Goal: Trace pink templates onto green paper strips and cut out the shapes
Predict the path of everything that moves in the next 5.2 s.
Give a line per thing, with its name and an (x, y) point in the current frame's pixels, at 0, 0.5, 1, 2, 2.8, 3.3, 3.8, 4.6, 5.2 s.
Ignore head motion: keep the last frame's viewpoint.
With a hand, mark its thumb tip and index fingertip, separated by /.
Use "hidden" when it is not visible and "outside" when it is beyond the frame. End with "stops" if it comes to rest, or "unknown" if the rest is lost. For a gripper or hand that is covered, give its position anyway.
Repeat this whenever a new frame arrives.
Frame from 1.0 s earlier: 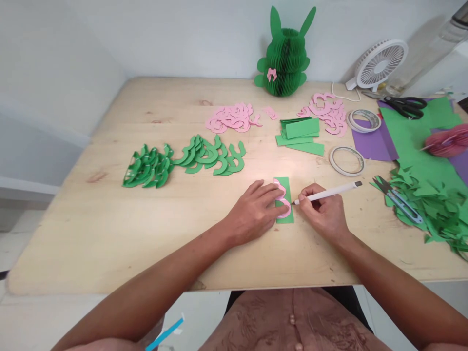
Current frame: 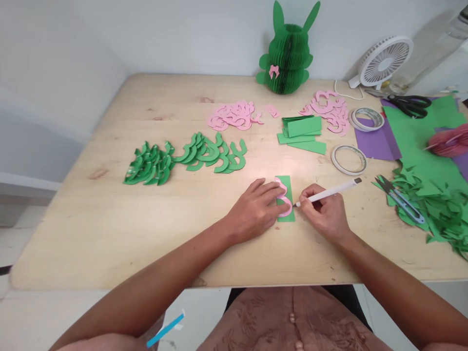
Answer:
right hand: (302, 199)/(303, 205) (301, 201)/(302, 207) (302, 200)/(303, 205) (303, 198)/(304, 205) (301, 201)/(303, 206) (302, 201)/(303, 206) (302, 202)/(303, 207) (303, 196)/(304, 203) (299, 196)/(294, 197)

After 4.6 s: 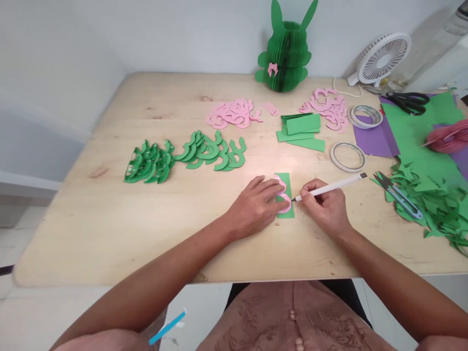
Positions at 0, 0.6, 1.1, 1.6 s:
white pen: (329, 187) (327, 195) (339, 189) (333, 208)
right hand: (302, 192)/(304, 200) (298, 192)/(293, 193) (308, 188)/(304, 194) (301, 208)/(302, 212)

